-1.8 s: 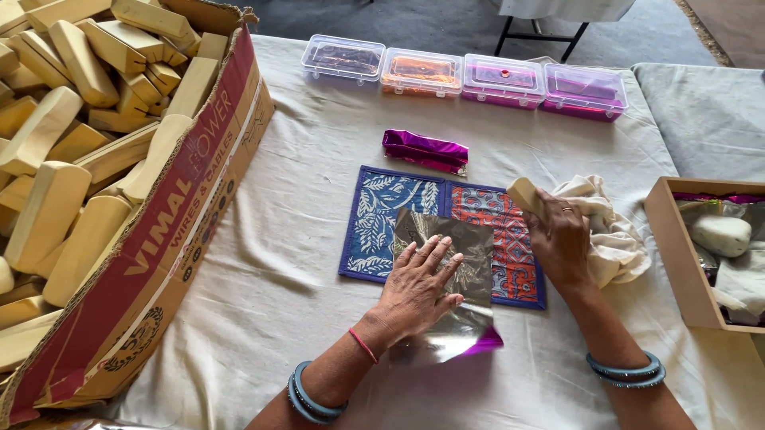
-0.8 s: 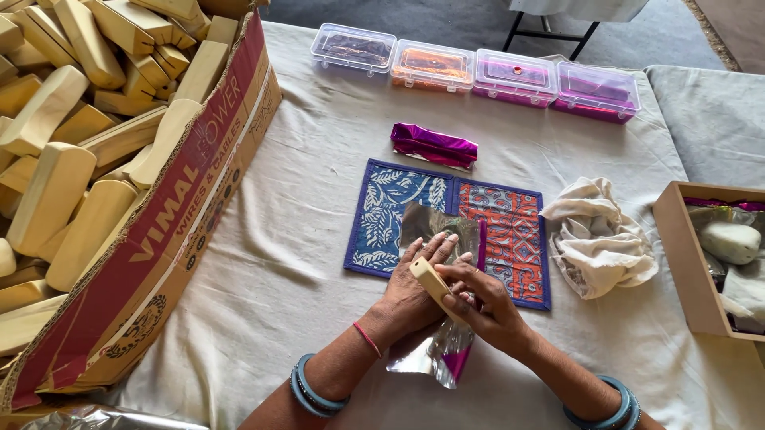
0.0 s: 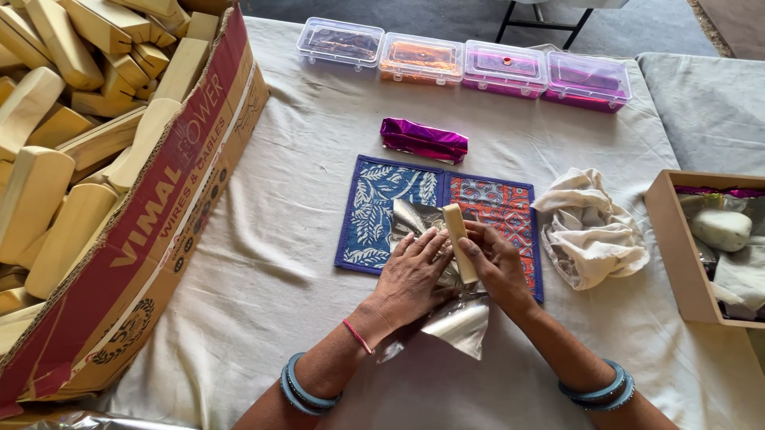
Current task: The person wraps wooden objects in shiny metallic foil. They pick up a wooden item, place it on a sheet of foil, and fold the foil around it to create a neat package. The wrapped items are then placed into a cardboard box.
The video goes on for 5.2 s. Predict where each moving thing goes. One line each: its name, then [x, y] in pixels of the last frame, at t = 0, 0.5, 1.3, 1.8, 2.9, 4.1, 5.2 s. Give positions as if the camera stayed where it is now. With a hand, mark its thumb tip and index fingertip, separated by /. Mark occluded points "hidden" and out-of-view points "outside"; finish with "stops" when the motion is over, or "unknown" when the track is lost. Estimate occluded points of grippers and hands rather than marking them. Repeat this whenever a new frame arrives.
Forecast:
pale wooden block: [460, 242] [453, 232] [447, 239] [451, 241] [470, 228] [470, 228] [483, 210]
magenta and silver foil sheet: [442, 284] [447, 268] [449, 261] [447, 257] [450, 272] [452, 247] [463, 260]
left hand: [459, 293]/[451, 240] [451, 282]/[448, 253] [438, 307]/[445, 281] [441, 321]/[444, 301] [437, 312]/[429, 302] [409, 207]/[406, 204] [417, 182]/[416, 186]
right hand: [465, 241]/[461, 224] [453, 242]/[453, 224] [452, 264]/[444, 236] [454, 266]/[443, 243] [487, 219]/[496, 197] [493, 213]/[492, 203] [482, 227]/[488, 201]

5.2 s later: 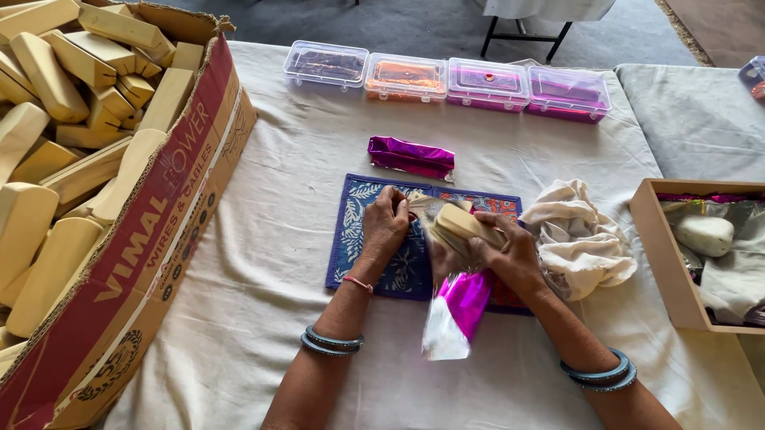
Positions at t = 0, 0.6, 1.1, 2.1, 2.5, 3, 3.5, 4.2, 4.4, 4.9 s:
pale wooden block: [467, 229] [441, 245] [442, 242] [444, 241] [444, 241] [444, 241] hidden hidden hidden hidden
magenta and silver foil sheet: [454, 275] [441, 278] [445, 262] [451, 259] [446, 256] [448, 270] [460, 276] [459, 284] [463, 285] [467, 271]
left hand: [405, 198]/[405, 201] [406, 198]/[404, 200] [410, 198]/[408, 200] [403, 197]/[403, 200] [410, 200]/[412, 201] [403, 218]/[407, 218] [398, 243]/[402, 244] [440, 245]/[424, 229] [441, 252]/[426, 234] [441, 255]/[427, 230]
right hand: [471, 241]/[476, 215] [451, 262]/[442, 235] [470, 227]/[476, 210] [488, 225]/[485, 214] [490, 229]/[483, 221] [486, 245]/[482, 242] [483, 250]/[482, 249] stops

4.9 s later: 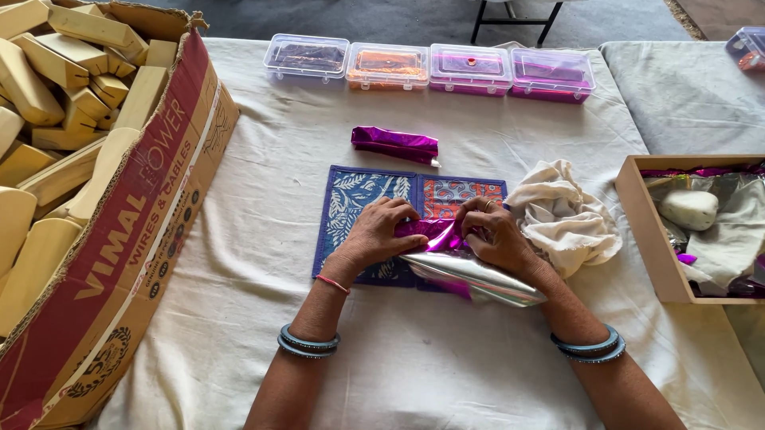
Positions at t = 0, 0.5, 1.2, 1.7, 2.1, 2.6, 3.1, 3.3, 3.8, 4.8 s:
magenta and silver foil sheet: [454, 259] [453, 264] [454, 246] [450, 266] [464, 254] [456, 249] [451, 258] [455, 259] [456, 253] [448, 244]
left hand: [428, 244]/[414, 221] [428, 243]/[414, 224] [416, 250]/[416, 220] [418, 252]/[413, 220] [431, 240]/[430, 210] [439, 236]/[431, 209] [423, 238]/[416, 215] [425, 239]/[415, 216] [423, 234]/[416, 215] [436, 234]/[428, 201]
right hand: [469, 237]/[466, 236] [468, 235]/[465, 233] [457, 224]/[462, 219] [451, 246]/[452, 222] [469, 240]/[468, 213] [467, 239]/[470, 211] [459, 243]/[467, 215] [461, 241]/[467, 210] [473, 231]/[472, 209] [457, 239]/[457, 204]

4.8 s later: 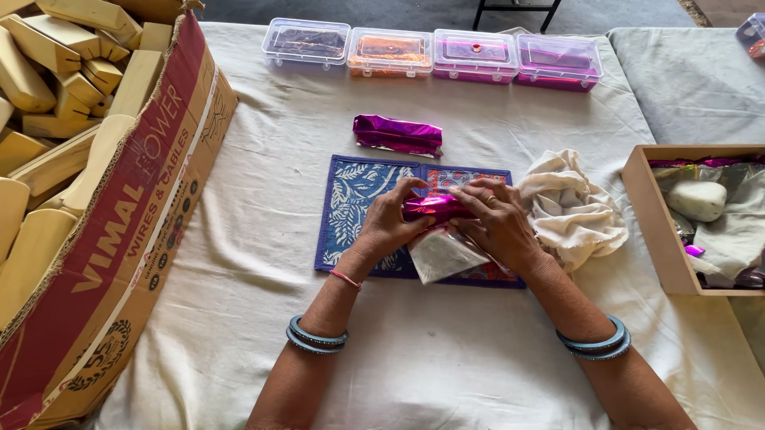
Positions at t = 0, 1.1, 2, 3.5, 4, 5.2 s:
magenta and silver foil sheet: [445, 229] [452, 212] [452, 220] [456, 222] [453, 221] [450, 213]
left hand: [433, 220]/[424, 186] [462, 274]/[460, 220] [424, 260]/[434, 253] [431, 269]/[433, 258] [431, 272]/[432, 255] [431, 263]/[436, 255]
right hand: [453, 224]/[454, 188] [464, 213]/[469, 192] [466, 216]/[472, 184] [476, 206]/[477, 191] [475, 205]/[475, 198] [472, 212]/[474, 185]

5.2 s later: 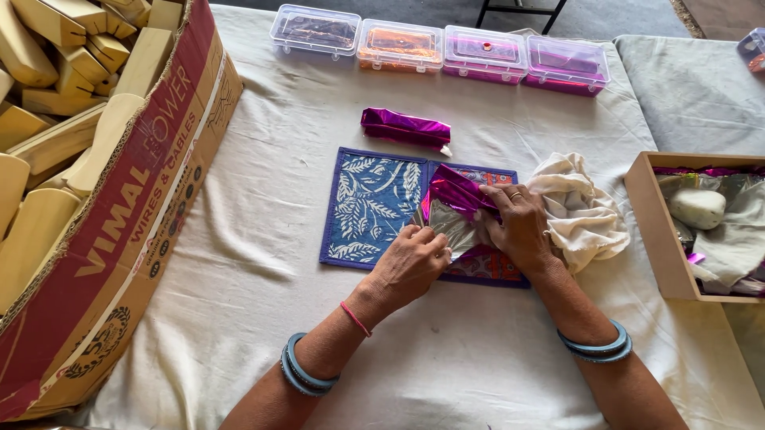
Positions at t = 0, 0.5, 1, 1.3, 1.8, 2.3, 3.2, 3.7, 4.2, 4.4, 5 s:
magenta and silver foil sheet: [457, 213] [456, 218] [459, 224] [457, 222] [458, 222] [455, 221] [458, 231] [453, 227] stops
left hand: [436, 261]/[441, 254] [447, 264]/[466, 253] [453, 275]/[463, 261] [454, 276]/[462, 262] [453, 275]/[457, 259] [453, 272]/[462, 257] [452, 273]/[454, 262] [453, 269]/[459, 254] [450, 269]/[461, 256] [449, 271]/[457, 261] [447, 270]/[454, 257]
right hand: [478, 213]/[482, 186] [484, 213]/[480, 185] [474, 224]/[472, 209] [475, 213]/[481, 192] [472, 222]/[479, 200] [468, 227]/[475, 207] [468, 238]/[465, 220] [462, 237]/[455, 209] stops

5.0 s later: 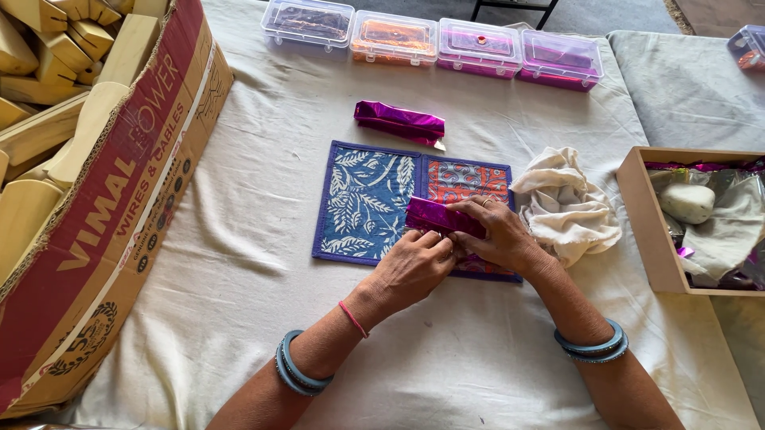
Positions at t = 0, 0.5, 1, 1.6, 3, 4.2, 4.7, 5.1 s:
left hand: [443, 266]/[449, 254] [443, 264]/[448, 255] [442, 264]/[449, 252] [423, 224]/[430, 200] [425, 233]/[437, 207] [432, 246]/[439, 229] stops
right hand: [455, 234]/[449, 205] [454, 234]/[450, 204] [456, 233]/[451, 198] [454, 237]/[449, 204] [453, 235]/[448, 213] [451, 253]/[442, 216] stops

